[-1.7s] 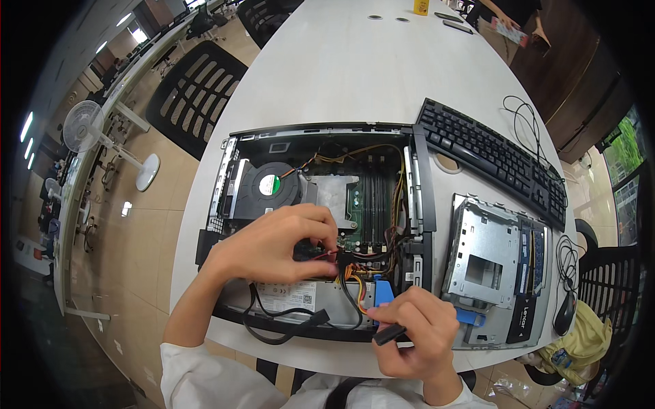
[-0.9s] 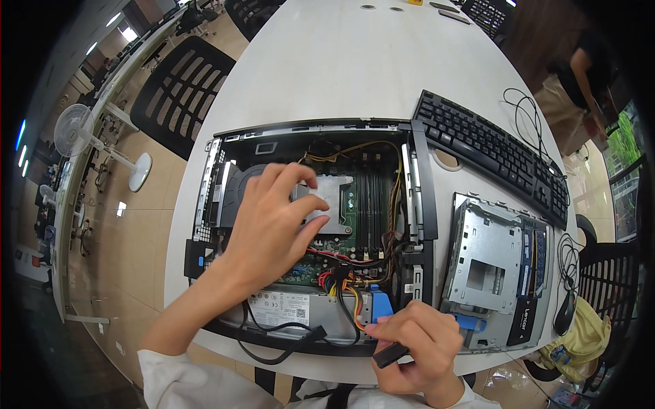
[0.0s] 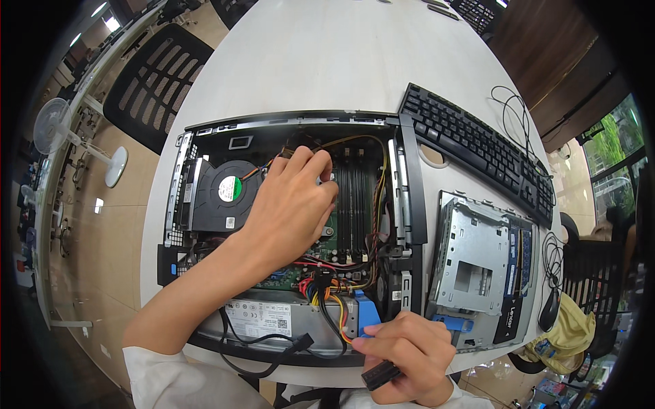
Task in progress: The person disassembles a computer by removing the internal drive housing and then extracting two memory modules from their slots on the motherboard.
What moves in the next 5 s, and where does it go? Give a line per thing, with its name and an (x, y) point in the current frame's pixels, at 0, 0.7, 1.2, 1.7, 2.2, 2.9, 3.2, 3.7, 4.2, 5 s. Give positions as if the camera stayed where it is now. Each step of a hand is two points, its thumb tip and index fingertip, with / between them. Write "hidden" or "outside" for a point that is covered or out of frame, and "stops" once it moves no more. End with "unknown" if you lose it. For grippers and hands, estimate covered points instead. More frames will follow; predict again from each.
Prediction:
SATA power cable with black connector: (380, 374) (385, 378) (391, 377) (402, 378) (408, 373) (414, 365) (418, 363) (420, 364) (427, 367) (407, 384)
black SATA data cable: (268, 371) (265, 379) (266, 380) (264, 384) (266, 386) (262, 381) (267, 378) (269, 377) (264, 339) (276, 340)
left hand: (327, 205)/(323, 201) (307, 270)/(310, 262) (308, 264)/(302, 252) (306, 262)/(293, 253) (310, 259)/(299, 249) (339, 245)/(378, 215) (351, 225)/(407, 216) (346, 226)/(397, 216) (329, 235)/(312, 223) (317, 240)/(304, 234)
right hand: (370, 359)/(362, 342) (378, 367)/(376, 351) (372, 362)/(370, 347) (385, 351)/(373, 343) (380, 350)/(371, 339) (383, 346)/(375, 339) (385, 345)/(377, 336) (388, 346)/(380, 337) (392, 350)/(383, 341) (374, 343)/(374, 345)

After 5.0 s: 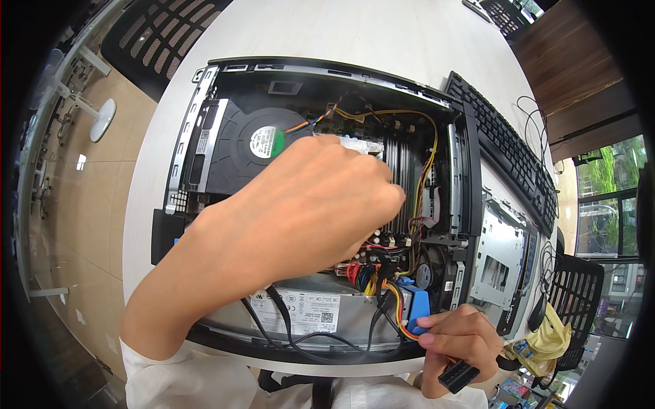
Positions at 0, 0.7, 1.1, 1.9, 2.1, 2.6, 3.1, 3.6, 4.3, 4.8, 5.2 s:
SATA power cable with black connector: (458, 375) (448, 378) (440, 370) (448, 370) (449, 372) (450, 372) (444, 364) (448, 332) hidden hidden hidden
left hand: (365, 218)/(352, 209) (405, 167)/(400, 151) (384, 114)/(359, 118) (381, 77)/(324, 133) (372, 71)/(317, 130) (390, 127)/(357, 154) (384, 115)/(376, 100) (363, 112)/(333, 118) (380, 139)/(349, 137) (398, 335)/(408, 336) (436, 330)/(454, 322)
right hand: (420, 335)/(427, 339) (423, 339)/(424, 344) (413, 344)/(414, 334) (419, 348)/(426, 337) (425, 340)/(422, 335) (425, 342)/(423, 338) (418, 341)/(423, 332) (426, 350)/(444, 331) (519, 278)/(525, 271) (517, 271)/(526, 261) (514, 275)/(524, 265)

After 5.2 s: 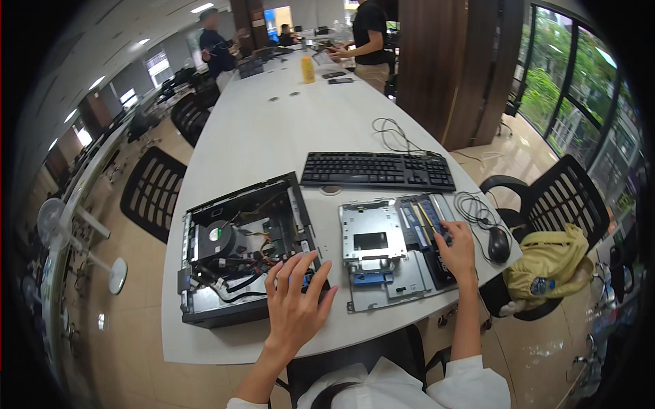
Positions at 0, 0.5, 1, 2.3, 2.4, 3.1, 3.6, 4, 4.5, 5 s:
blue memory module: (433, 218) (438, 221) (468, 212) (438, 205) (434, 213) (433, 221) (401, 185) (270, 178) (255, 198) (262, 221)
blue memory module: (417, 225) (417, 225) (417, 225) (417, 225) (417, 225) (418, 228) (384, 192) (269, 193) (262, 191) (261, 192)
left hand: (333, 292)/(327, 275) (332, 294)/(322, 282) (322, 295)/(316, 283) (291, 224)/(290, 216) (282, 223)/(282, 217) (269, 221)/(269, 215) (275, 221)/(274, 215) (257, 197)/(255, 200) (266, 212)/(272, 212) (265, 207)/(273, 219)
right hand: (437, 238)/(442, 224) (447, 239)/(451, 222) (467, 237)/(470, 230) (444, 214)/(440, 210) (433, 223)/(436, 220) (426, 243)/(433, 223) (394, 216)/(398, 195) (285, 204)/(272, 190) (275, 219)/(262, 206) (271, 199)/(263, 195)

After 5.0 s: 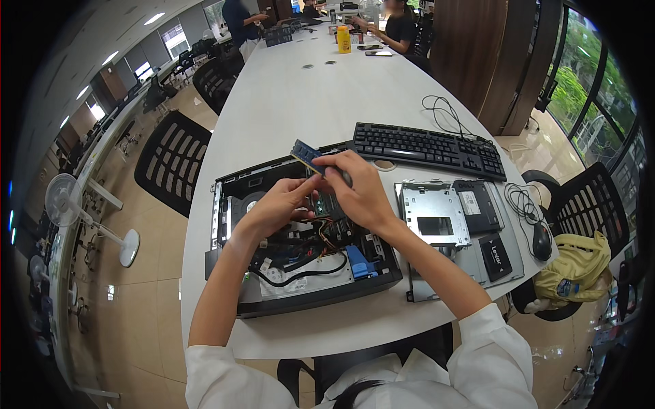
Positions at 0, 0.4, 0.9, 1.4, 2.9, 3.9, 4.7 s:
blue memory module: (314, 162) (333, 163) (328, 166) stops
left hand: (317, 179)/(323, 193) (318, 204)/(310, 217) (320, 201)/(310, 218) (315, 202)/(305, 214) (317, 204)/(303, 221) stops
right hand: (330, 171)/(318, 165) (344, 166)/(335, 155) (343, 173)/(331, 162) (342, 174)/(329, 163) (344, 177)/(331, 167) stops

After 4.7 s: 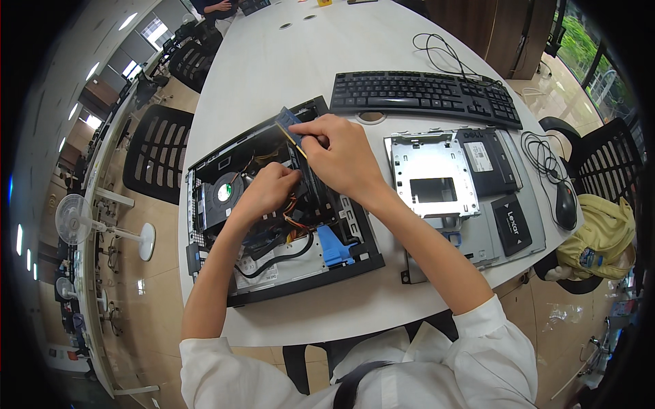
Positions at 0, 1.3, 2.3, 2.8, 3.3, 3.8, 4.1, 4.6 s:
blue memory module: (294, 132) (291, 131) (301, 149) stops
left hand: (299, 174)/(282, 195) (300, 178)/(287, 195) (302, 171)/(289, 182) (302, 170)/(293, 177) unknown
right hand: (309, 139)/(298, 131) (309, 140)/(297, 129) (310, 145)/(308, 139) (320, 150)/(313, 136) stops

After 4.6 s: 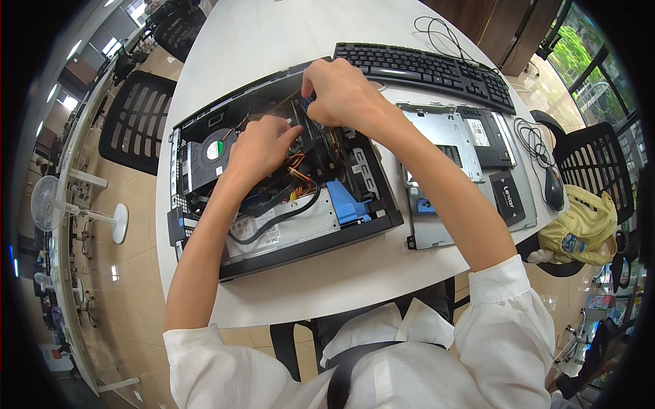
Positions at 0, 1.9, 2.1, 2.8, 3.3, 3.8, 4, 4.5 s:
right hand: (326, 110)/(317, 94) (305, 143)/(301, 134) (304, 141)/(299, 133) (302, 140)/(295, 133) (304, 133)/(300, 126) stops

